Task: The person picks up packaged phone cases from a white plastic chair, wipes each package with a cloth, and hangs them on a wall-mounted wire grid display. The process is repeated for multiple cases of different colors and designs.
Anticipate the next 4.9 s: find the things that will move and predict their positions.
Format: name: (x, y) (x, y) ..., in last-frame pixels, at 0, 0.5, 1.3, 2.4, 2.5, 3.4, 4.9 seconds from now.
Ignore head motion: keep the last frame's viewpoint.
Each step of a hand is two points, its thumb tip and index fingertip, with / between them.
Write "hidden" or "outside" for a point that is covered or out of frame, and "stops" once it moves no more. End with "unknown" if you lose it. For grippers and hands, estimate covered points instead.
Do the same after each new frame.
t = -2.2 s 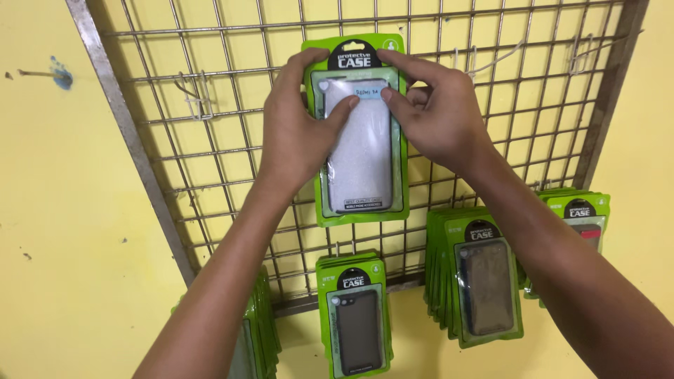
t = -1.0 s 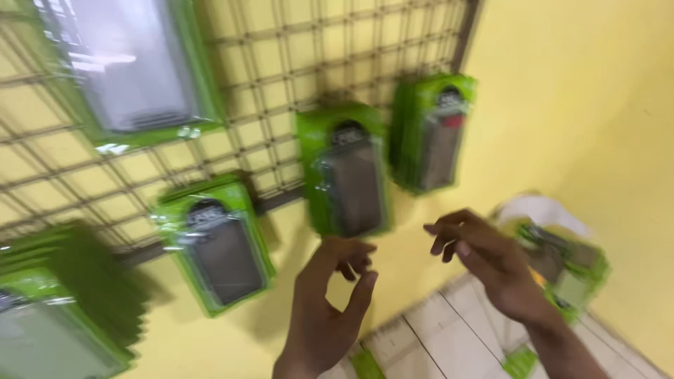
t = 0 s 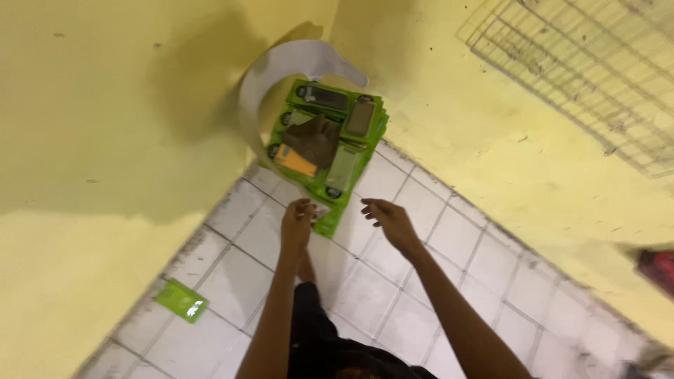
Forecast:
smoky dark phone case in green package: (361, 117) (361, 117) hidden (358, 110) (356, 108) (311, 80) (317, 90)
gray-brown wiping cloth: (314, 138) (314, 138) (332, 101) (408, 73) (409, 55) (398, 46) (423, 48)
left hand: (310, 205)/(310, 199) (310, 161)/(296, 162) (364, 101)/(360, 92) (370, 111)/(342, 101) (364, 95)/(339, 90) (339, 88)/(344, 60) (306, 82)/(319, 47)
right hand: (371, 206)/(362, 202) (354, 140)/(348, 148) (353, 98)/(348, 110) (418, 63)/(411, 66) (415, 57)/(410, 60) (422, 115)/(402, 86) (410, 123)/(389, 98)

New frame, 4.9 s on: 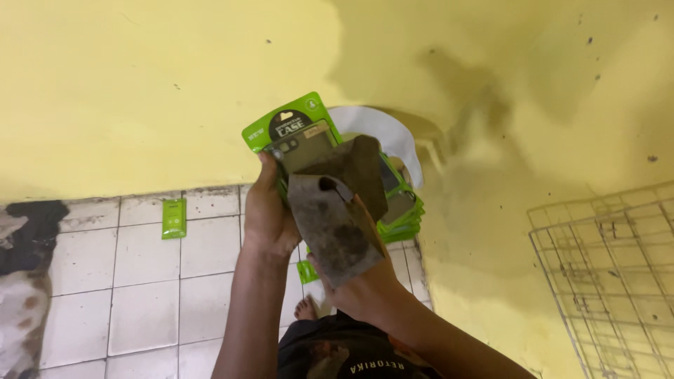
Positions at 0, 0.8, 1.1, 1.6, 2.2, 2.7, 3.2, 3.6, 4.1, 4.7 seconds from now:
smoky dark phone case in green package: (305, 168) (324, 219) (323, 232) (296, 238) (138, 298) outside hidden hidden hidden hidden
gray-brown wiping cloth: (337, 211) (374, 181) (351, 182) (344, 176) (334, 208) stops
left hand: (260, 155)/(302, 139) (301, 195)/(314, 196) (301, 208)/(311, 211) (264, 220)/(281, 218) (76, 294)/(98, 275) outside unknown
right hand: (309, 260)/(307, 224) (368, 185)/(367, 187) (351, 199)/(359, 204) (342, 205)/(342, 200) (129, 248)/(137, 252) outside unknown

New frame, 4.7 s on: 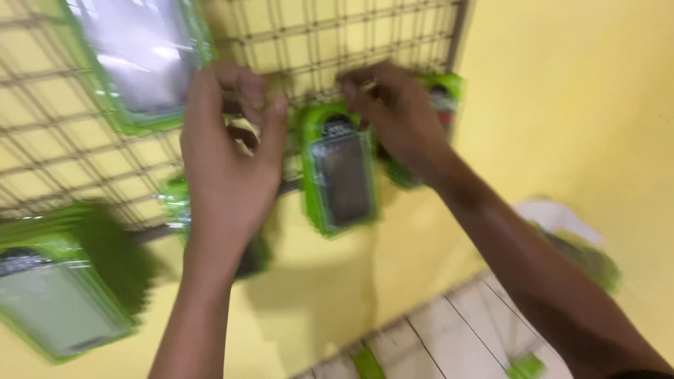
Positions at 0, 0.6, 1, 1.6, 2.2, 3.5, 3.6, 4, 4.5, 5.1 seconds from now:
orange phone case in green package: (472, 249) (472, 249) (472, 249) (472, 249) (485, 244) (594, 175) (596, 177) (663, 174) (645, 186) (612, 180)
gray-brown wiping cloth: (522, 234) (522, 234) (522, 234) (507, 236) (531, 224) (611, 174) (613, 185) (636, 181) (667, 158) (631, 181)
left hand: (280, 106)/(259, 96) (480, 283)/(481, 285) (499, 277)/(495, 277) (494, 272)/(476, 267) (491, 272)/(467, 266) (554, 201)/(555, 192) (545, 198)/(551, 186) (604, 184)/(565, 179) (588, 211)/(596, 204) (557, 196)/(560, 178)
right hand: (350, 95)/(347, 89) (560, 301)/(549, 301) (572, 299)/(567, 300) (511, 250)/(520, 255) (549, 234)/(541, 237) (624, 215)/(597, 187) (634, 229)/(604, 202) (632, 201)/(610, 208) outside/(648, 159) (636, 214)/(609, 190)

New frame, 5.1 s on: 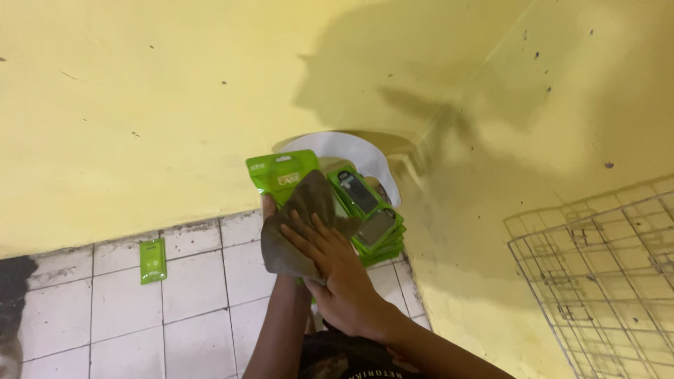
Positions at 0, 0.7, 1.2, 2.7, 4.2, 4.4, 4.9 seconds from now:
orange phone case in green package: (293, 211) (323, 226) (302, 240) outside hidden hidden hidden
gray-brown wiping cloth: (300, 226) (354, 247) (326, 230) hidden hidden hidden hidden
left hand: (261, 198)/(294, 169) (309, 221)/(307, 218) (294, 239)/(287, 238) outside unknown
right hand: (300, 273)/(282, 224) (353, 234)/(354, 223) (325, 226)/(330, 205) outside unknown

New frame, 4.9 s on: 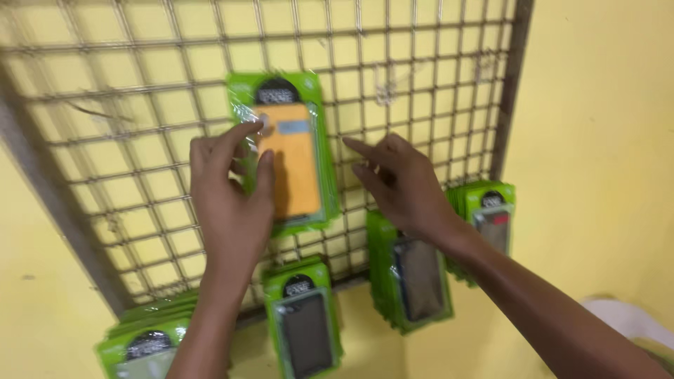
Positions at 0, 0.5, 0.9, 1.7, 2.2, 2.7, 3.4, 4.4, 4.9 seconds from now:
pale green phone case in green package: (543, 362) (543, 362) (543, 362) (543, 362) (543, 362) (543, 362) (543, 362) (545, 362) (557, 359)
gray-brown wiping cloth: hidden outside outside outside (568, 368) (566, 369) (618, 334) (672, 357) (671, 349)
left hand: (270, 159)/(260, 126) outside outside (571, 366)/(564, 367) (560, 371)/(547, 369) (558, 370)/(545, 370) (651, 328)/(635, 311) (572, 356)/(542, 353) (576, 343)/(556, 343)
right hand: (360, 173)/(349, 142) outside outside outside (634, 376)/outside (639, 373)/outside (636, 315)/(624, 321) outside/(671, 346) outside/(668, 340)

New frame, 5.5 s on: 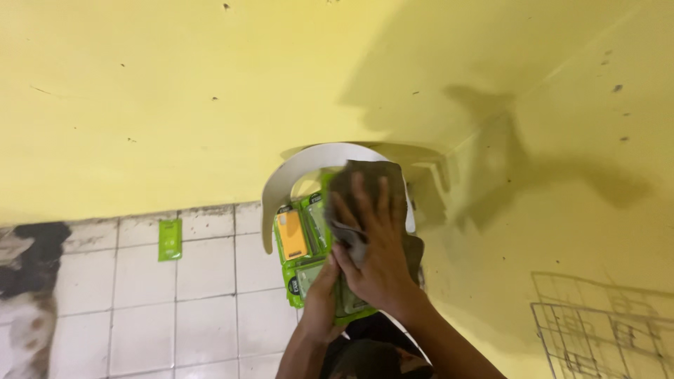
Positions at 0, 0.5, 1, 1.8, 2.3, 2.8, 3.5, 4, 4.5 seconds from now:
pale green phone case in green package: (348, 247) (273, 239) (323, 262) (298, 287) (301, 283) (284, 256) (274, 250) (291, 274) (295, 296)
gray-brown wiping cloth: (371, 211) (255, 305) (341, 302) (382, 266) (247, 245) (252, 316) (342, 285) (355, 221) (323, 237)
left hand: (329, 253)/(355, 238) (235, 287)/(261, 255) (289, 294)/(292, 251) (245, 296)/(283, 275) (238, 278)/(280, 247) (223, 257)/(259, 224) (233, 241)/(268, 224) (250, 260)/(293, 234) (278, 278)/(296, 261)
right hand: (336, 243)/(336, 197) (259, 374)/(227, 329) (316, 312)/(311, 285) (360, 294)/(367, 233) (238, 280)/(226, 231) (233, 351)/(219, 299) (361, 253)/(346, 253) (352, 216)/(355, 227) (334, 231)/(337, 223)

